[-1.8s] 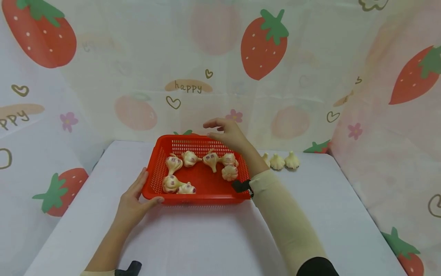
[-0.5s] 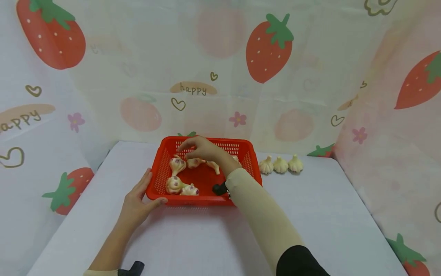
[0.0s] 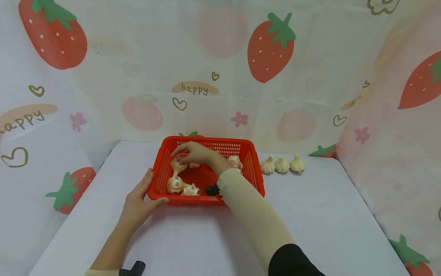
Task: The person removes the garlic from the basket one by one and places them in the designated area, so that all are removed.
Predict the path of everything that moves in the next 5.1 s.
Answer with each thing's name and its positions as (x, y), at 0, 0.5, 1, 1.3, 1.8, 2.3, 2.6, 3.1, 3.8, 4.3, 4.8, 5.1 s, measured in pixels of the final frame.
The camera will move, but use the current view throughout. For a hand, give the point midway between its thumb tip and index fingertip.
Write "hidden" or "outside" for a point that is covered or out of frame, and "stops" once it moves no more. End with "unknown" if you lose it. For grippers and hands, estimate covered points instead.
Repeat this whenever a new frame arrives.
white garlic bulb: (178, 166) (178, 165) (185, 163) (185, 164) (184, 160) (179, 157) (181, 153) (181, 148) (205, 153) (224, 162) (242, 174) (253, 176)
right hand: (176, 159) (175, 163) (180, 165) (182, 165) (179, 160) (172, 154) (173, 150) (173, 141) (198, 143) (218, 153) (237, 165) (248, 168)

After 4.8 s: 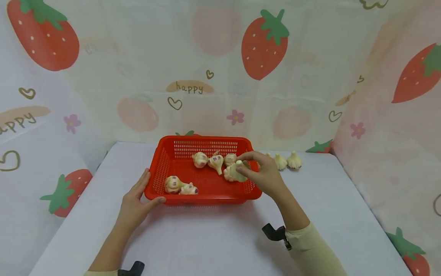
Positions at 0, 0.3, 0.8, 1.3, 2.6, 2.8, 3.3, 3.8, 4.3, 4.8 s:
white garlic bulb: (238, 172) (249, 174) (269, 179) (286, 178) (315, 176) (317, 174) (317, 165) (313, 162) stops
right hand: (233, 163) (244, 166) (265, 171) (282, 169) (312, 170) (314, 168) (314, 160) (310, 156) stops

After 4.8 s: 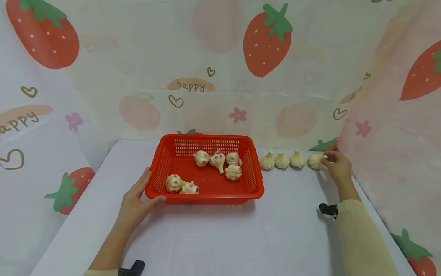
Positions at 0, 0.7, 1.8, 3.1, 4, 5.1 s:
right hand: (313, 155) (317, 153) (290, 139) (217, 153) (192, 169) (194, 184)

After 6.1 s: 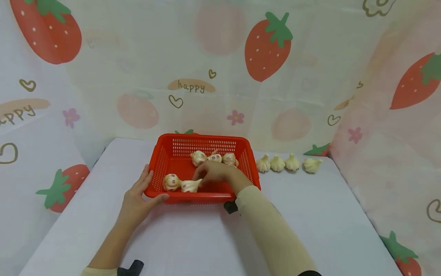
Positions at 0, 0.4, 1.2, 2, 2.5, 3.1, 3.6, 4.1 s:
white garlic bulb: (189, 186) (194, 176) (205, 170) (231, 165) (255, 170) (289, 173) (310, 173) (328, 165)
right hand: (196, 181) (199, 166) (212, 164) (236, 160) (259, 165) (291, 168) (311, 169) (327, 163)

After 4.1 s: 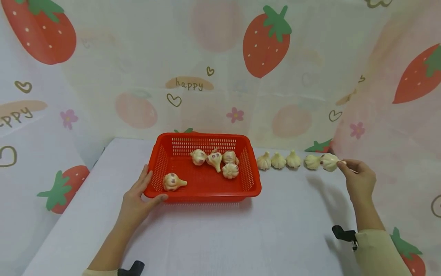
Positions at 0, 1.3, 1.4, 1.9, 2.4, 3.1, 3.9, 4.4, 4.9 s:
right hand: (329, 160) (330, 160) (329, 160) (326, 161) (325, 161) (330, 159) (299, 155) (266, 155) (232, 153)

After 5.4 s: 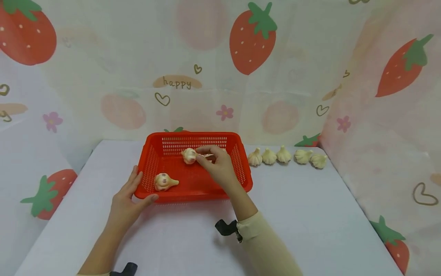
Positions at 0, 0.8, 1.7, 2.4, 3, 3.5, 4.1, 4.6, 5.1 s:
white garlic bulb: (163, 182) (163, 182) (163, 182) (163, 182) (162, 182) (162, 177) (169, 170) (195, 170) (221, 172)
right hand: (195, 153) (173, 157) (175, 173) (174, 177) (175, 179) (174, 168) (181, 160) (206, 164) (231, 168)

